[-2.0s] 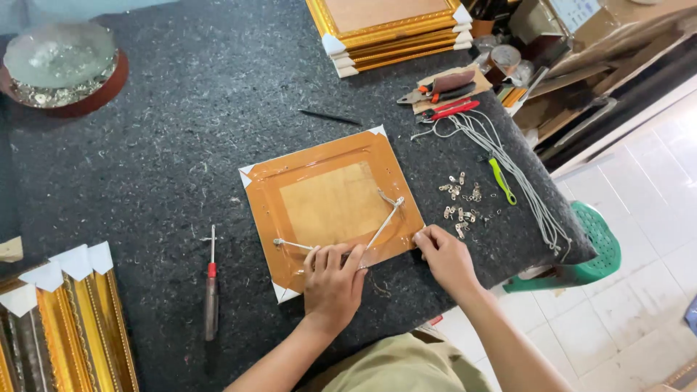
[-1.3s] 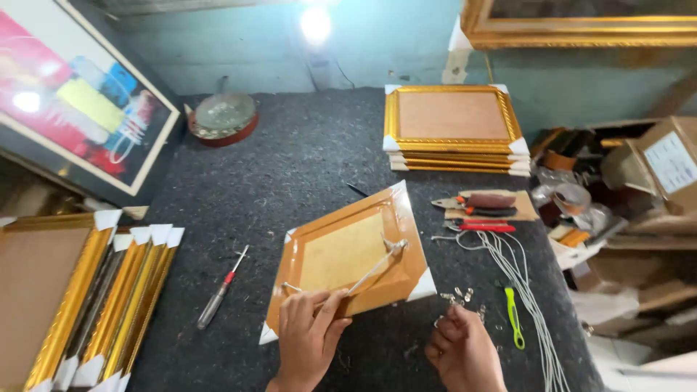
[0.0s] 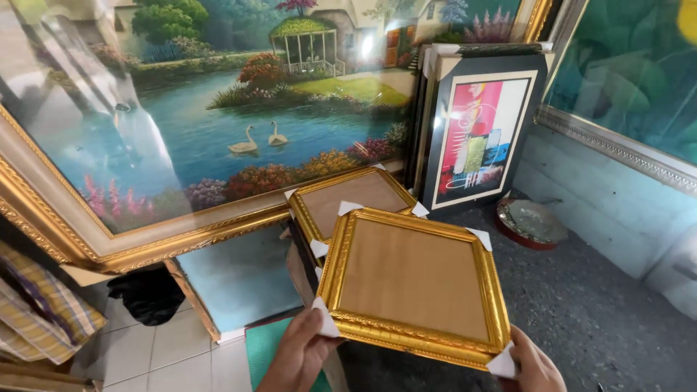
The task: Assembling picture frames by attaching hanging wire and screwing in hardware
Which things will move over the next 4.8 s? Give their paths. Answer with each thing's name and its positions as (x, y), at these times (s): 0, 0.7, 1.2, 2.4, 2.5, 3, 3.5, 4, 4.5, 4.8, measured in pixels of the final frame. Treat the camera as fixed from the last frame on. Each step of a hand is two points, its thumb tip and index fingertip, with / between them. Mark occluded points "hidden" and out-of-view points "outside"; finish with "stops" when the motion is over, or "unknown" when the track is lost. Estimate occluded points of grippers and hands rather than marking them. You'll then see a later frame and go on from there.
gold picture frame with hanging cord: (413, 281) (342, 192) (339, 190) (370, 213) stops
left hand: (319, 311)/(337, 300) (322, 240)/(305, 253) (325, 210)/(299, 219) (480, 384)/(491, 357) (481, 386)/(492, 360) (482, 382)/(494, 359) outside/(489, 361) outside/(485, 367) stops
right hand: (494, 366)/(501, 323) (397, 173)/(401, 185) (401, 184)/(405, 190) outside outside outside outside outside outside outside

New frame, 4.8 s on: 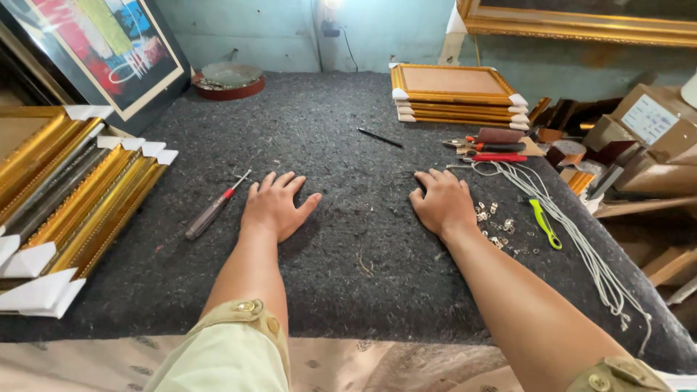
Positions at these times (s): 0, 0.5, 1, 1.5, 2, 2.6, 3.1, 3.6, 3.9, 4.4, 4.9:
left hand: (319, 194)/(304, 179) (319, 196)/(303, 172) (320, 201)/(306, 164) (333, 199)/(306, 171) (336, 195)/(317, 160) (346, 197)/(320, 161) (354, 191)/(313, 150) (341, 203)/(307, 156) (333, 201)/(300, 155) (324, 188)/(314, 162) (316, 216)/(318, 182)
right hand: (418, 191)/(416, 176) (416, 191)/(415, 174) (403, 194)/(399, 162) (400, 199)/(402, 173) (394, 208)/(410, 168) (395, 206)/(405, 158) (388, 194)/(394, 146) (392, 195)/(399, 144) (385, 205)/(393, 149) (372, 197)/(381, 162) (368, 194)/(382, 194)

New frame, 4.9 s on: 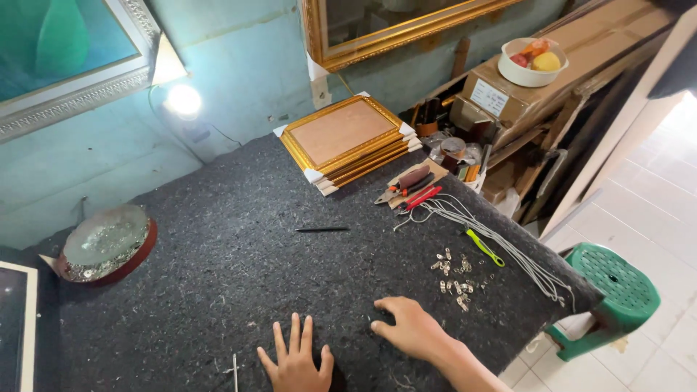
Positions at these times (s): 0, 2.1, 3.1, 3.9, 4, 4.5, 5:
gold picture frame with taped backing: (344, 133) (396, 153) (415, 229) (342, 329) stops
right hand: (374, 325)/(376, 305) (431, 165)/(420, 171) (457, 249)/(448, 258) outside/(338, 373) (363, 381)/(339, 351) (377, 286)/(378, 251) (403, 288)/(399, 269)

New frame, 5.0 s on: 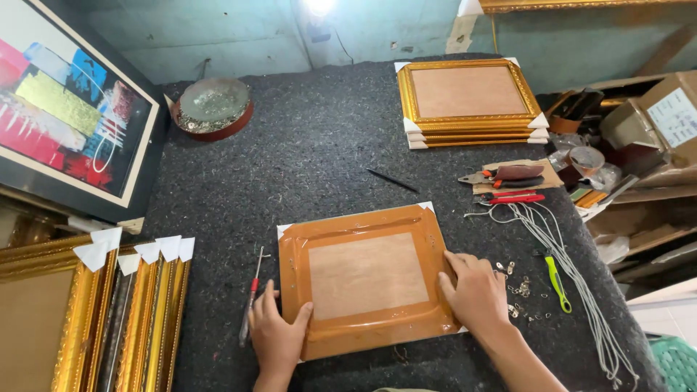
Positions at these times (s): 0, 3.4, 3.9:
left hand: (306, 303)/(274, 281) (441, 385)/(451, 387) (442, 285)/(448, 274)
right hand: (441, 273)/(446, 253) (432, 272)/(450, 266) (505, 277)/(504, 270)

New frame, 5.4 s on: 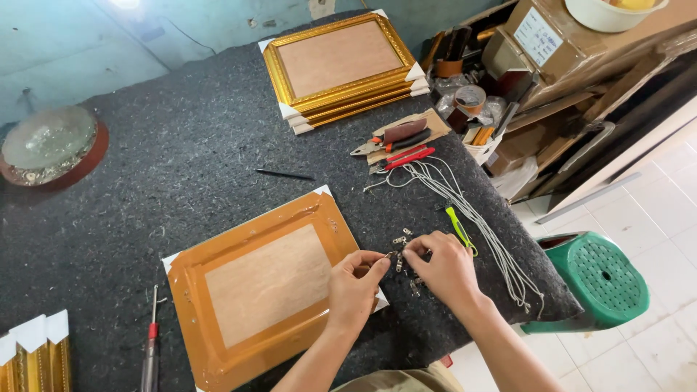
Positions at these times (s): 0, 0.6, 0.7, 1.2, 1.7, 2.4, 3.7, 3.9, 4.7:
small metal hanger plate: (389, 255) (381, 256) (380, 257) (381, 258) (383, 258) (380, 257) (370, 259) stops
left hand: (387, 259)/(387, 264) (379, 262)/(379, 262) (377, 262)/(378, 263) (379, 262)/(380, 266) (379, 263)/(382, 265) (382, 264)/(380, 259) (364, 265)/(367, 264) stops
right hand: (407, 252)/(409, 256) (397, 257)/(388, 253) (397, 258)/(386, 254) (390, 257)/(385, 254) (388, 259)/(385, 258) (385, 255)/(382, 258) (435, 235)/(434, 231) (457, 234)/(463, 247) (441, 241)/(435, 240)

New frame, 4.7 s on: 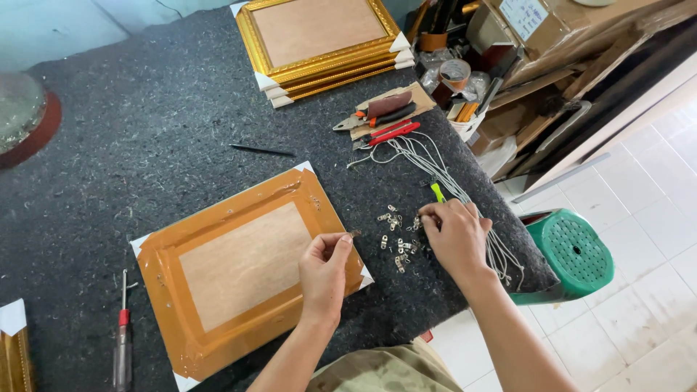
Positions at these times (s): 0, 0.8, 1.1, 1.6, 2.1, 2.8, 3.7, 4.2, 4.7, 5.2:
right hand: (426, 216)/(420, 216) (413, 222)/(421, 230) (425, 220)/(422, 227) (390, 224)/(385, 229) (369, 233)/(365, 234) (368, 235)/(361, 227) (366, 248)/(363, 231) (429, 211)/(428, 205) (419, 214)/(419, 220) (377, 240)/(374, 233)

